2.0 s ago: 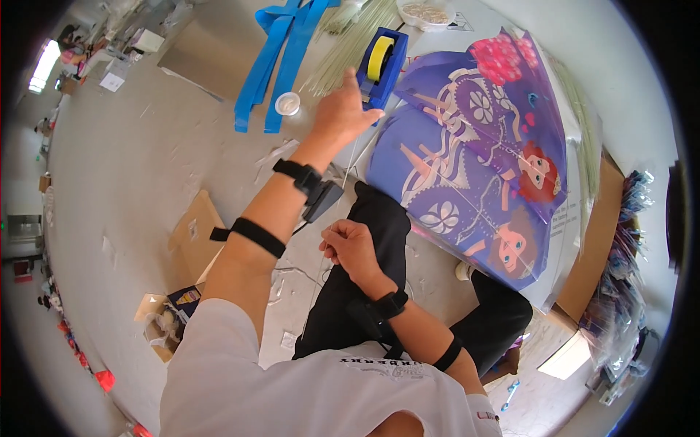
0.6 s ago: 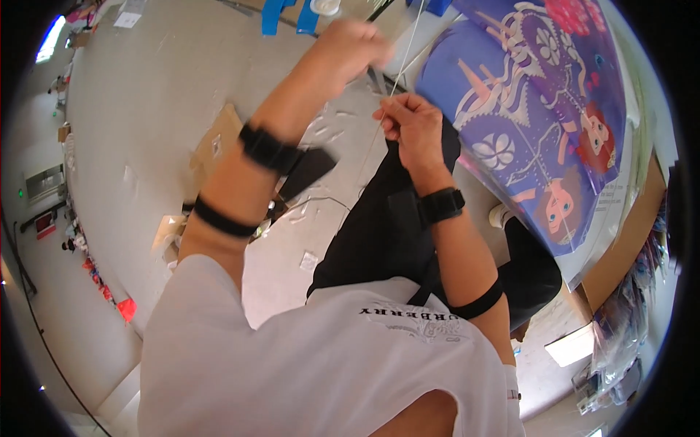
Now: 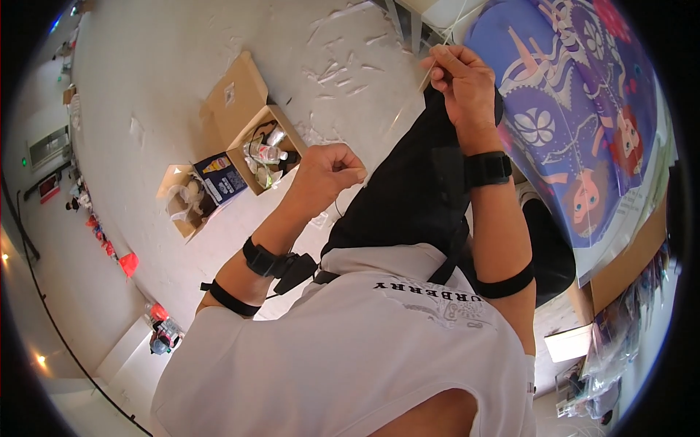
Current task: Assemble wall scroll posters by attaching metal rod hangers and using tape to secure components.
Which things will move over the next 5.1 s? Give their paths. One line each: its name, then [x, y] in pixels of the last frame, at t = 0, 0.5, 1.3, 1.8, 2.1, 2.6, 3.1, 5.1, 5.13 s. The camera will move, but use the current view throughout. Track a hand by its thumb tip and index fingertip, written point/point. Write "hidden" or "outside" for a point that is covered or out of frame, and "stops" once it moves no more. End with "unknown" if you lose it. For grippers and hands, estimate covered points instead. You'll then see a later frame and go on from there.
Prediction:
purple princess-print plastic sheet: [552, 137] [552, 137] [552, 137] [552, 137] [552, 137] [552, 137] [552, 137] [541, 130] [539, 128]
short thin pale rod: [446, 42] [481, 22] [469, 6] [469, 6] [469, 6] hidden hidden hidden hidden
long thin pale rod: [567, 129] [567, 129] [567, 129] [567, 129] [567, 129] [567, 129] hidden [546, 134] [545, 133]
long strip of clear tape: [394, 115] [393, 93] [442, 35] [430, 42] [425, 47] [407, 44] hidden [574, 161] [574, 159]
left hand: [361, 173]/[357, 174] [339, 179]/[333, 175] [347, 182]/[343, 178] [333, 184]/[329, 182] [328, 182]/[325, 180] [327, 180]/[325, 177] [309, 156]/[308, 152] [515, 22]/[510, 21] [515, 22]/[511, 21]
right hand: [438, 45]/[434, 53] [459, 40]/[456, 48] outside outside outside outside [591, 72]/[594, 75] [582, 236]/[578, 245] [581, 235]/[578, 245]

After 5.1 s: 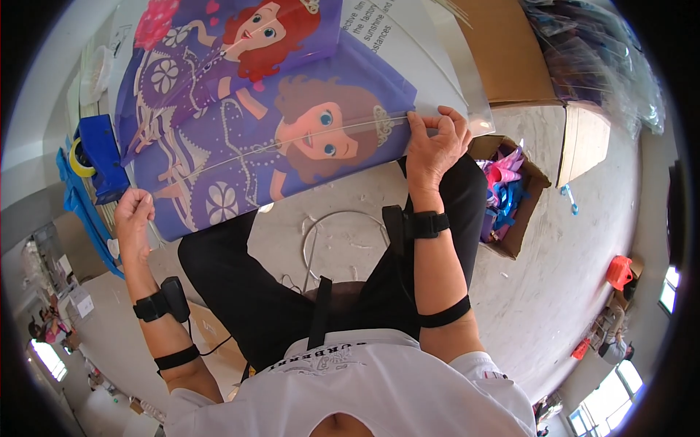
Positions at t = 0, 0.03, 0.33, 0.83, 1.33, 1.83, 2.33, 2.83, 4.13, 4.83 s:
purple princess-print plastic sheet: [273, 147] [272, 149] [275, 150] [264, 151] [265, 150] [263, 150] [260, 154] [263, 153] [354, 130] [357, 125]
long thin pale rod: [276, 145] [274, 147] [279, 144] [274, 145] [273, 145] [271, 143] [267, 150] [269, 146] [384, 126] [391, 129]
left hand: [148, 196]/[149, 199] [148, 197]/[148, 199] [159, 194]/[159, 189] [176, 185]/[174, 186] [174, 181]/[173, 183] [169, 185]/[165, 190] [260, 188]/[221, 158] [355, 163]/[324, 114] [395, 106]/[414, 101] [399, 108]/[407, 98]
right hand: [411, 117]/[422, 127] [410, 117]/[421, 128] [422, 116]/[433, 128] [422, 112]/[432, 122] [423, 112]/[432, 122] [423, 111]/[434, 121] [417, 115]/[428, 126] [413, 116]/[423, 125] [408, 125]/[411, 125] [398, 119]/[400, 122]

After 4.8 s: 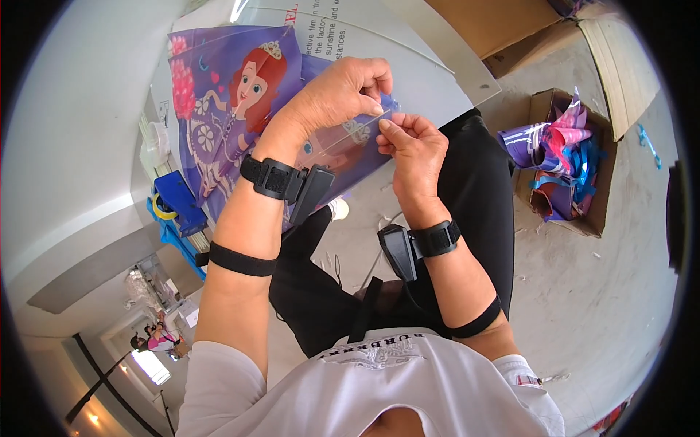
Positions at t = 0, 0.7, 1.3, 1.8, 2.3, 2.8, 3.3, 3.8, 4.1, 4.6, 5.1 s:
purple princess-print plastic sheet: [312, 151] [312, 153] [308, 149] [299, 154] [282, 173] [271, 169] [253, 127] [248, 141] [237, 123] [242, 119] [236, 126]
long thin pale rod: [325, 150] [327, 149] [327, 148] [310, 153] [283, 167] [262, 178] hidden hidden hidden hidden hidden
left hand: [377, 109]/[380, 95] [382, 111]/[389, 105] [382, 108]/[379, 106] [357, 94]/[350, 92] [353, 206]/[330, 179] [299, 182]/[299, 173] [242, 81]/[247, 78] [232, 103]/[232, 92] [219, 69]/[214, 51] [275, 97]/[252, 83] [204, 193]/[195, 192]
right hand: [385, 118]/[388, 120] [392, 118]/[391, 113] [389, 116]/[388, 117] [364, 141]/[379, 150] [349, 151]/[345, 167] [381, 110]/[356, 102] [337, 89]/[347, 87] [340, 98]/[356, 92] [338, 94]/[353, 90] [346, 86]/[348, 88] [355, 75]/[362, 86]

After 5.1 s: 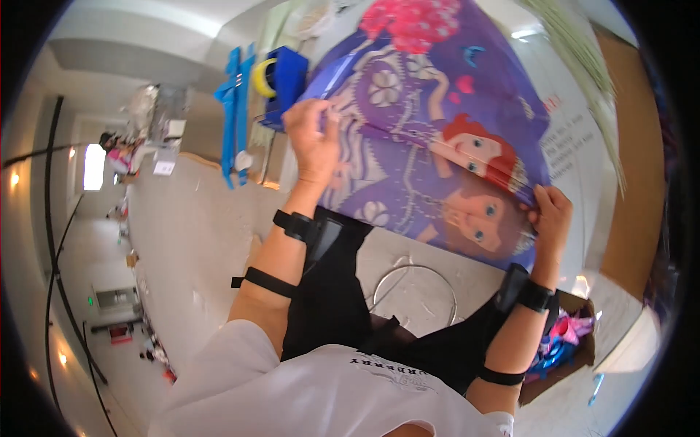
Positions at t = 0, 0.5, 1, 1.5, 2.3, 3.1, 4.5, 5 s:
purple princess-print plastic sheet: [437, 109] [424, 101] [428, 101] [430, 102] [457, 102] [474, 99] [473, 100] [495, 107]
left hand: [337, 116]/[329, 107] [260, 112]/[257, 112] [249, 125]/[247, 126] [276, 130]/[275, 129] [541, 175]/[536, 171] [545, 170]/[545, 166] [537, 171]/[535, 161] [552, 174]/[563, 175]
right hand: [539, 186]/[535, 197] [542, 183]/[543, 191] [544, 183]/[542, 190] [545, 185]/[544, 195] [533, 182]/[533, 182] [529, 181]/[531, 176] [537, 175]/[533, 179] [555, 186]/[558, 188]

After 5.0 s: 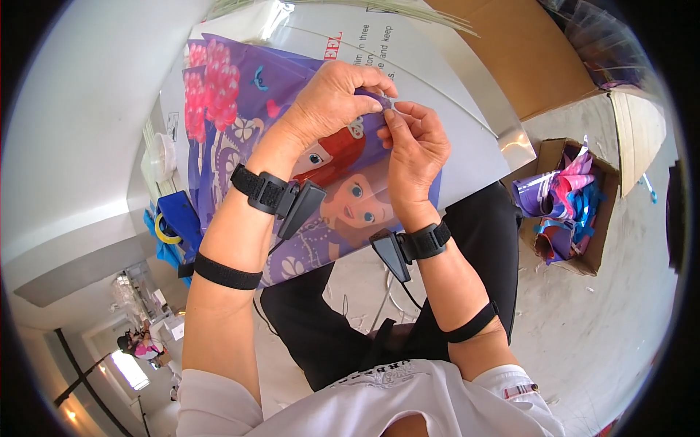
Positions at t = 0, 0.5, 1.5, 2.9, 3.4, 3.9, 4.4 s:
purple princess-print plastic sheet: [273, 122] [272, 120] [268, 121] [247, 117] [250, 126] stops
long thin pale rod: hidden hidden hidden hidden hidden outside [383, 4]
left hand: [379, 106]/[390, 95] [379, 103]/[391, 91] [373, 113]/[370, 105] [273, 59]/[268, 41] [288, 141]/[263, 123] unknown
right hand: [392, 111]/[397, 109] [391, 113]/[395, 109] [381, 114]/[382, 120] [435, 65]/[441, 59] [405, 13]/[411, 11] [398, 3]/[404, 5] [486, 52]/[486, 52]

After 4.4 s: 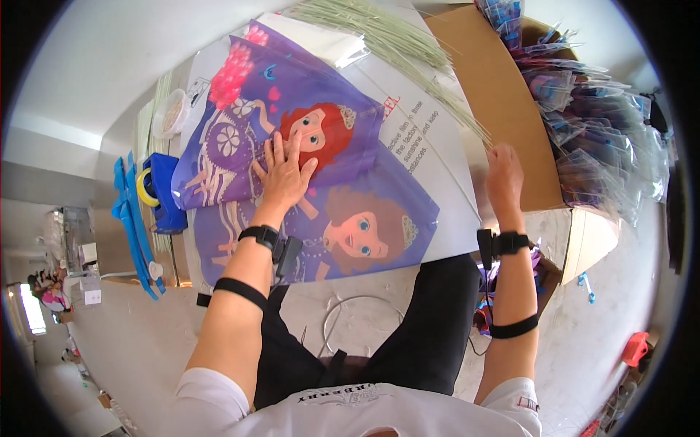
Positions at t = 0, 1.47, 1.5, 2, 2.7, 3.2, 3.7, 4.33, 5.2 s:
short thin pale rod: hidden hidden hidden hidden hidden hidden hidden [204, 269] [193, 291]
long thin pale rod: [440, 90] [335, 234] [336, 234] [331, 234] [331, 232] [324, 232] [310, 237] [276, 249] [276, 249]
left hand: [312, 161]/[297, 132] [300, 241]/[300, 239] [299, 241]/[300, 239] [299, 243]/[299, 240] [323, 234]/[324, 233] [324, 234]/[324, 233] [199, 251]/[196, 256] [215, 298]/[216, 302] [154, 246]/[158, 239]
right hand: [494, 156]/[494, 156] [378, 235]/[376, 222] [377, 234]/[375, 221] [378, 230]/[373, 217] [382, 227]/[381, 223] [382, 224]/[383, 221] [352, 228]/[354, 222] [225, 310]/[230, 313] [203, 311]/[207, 318]

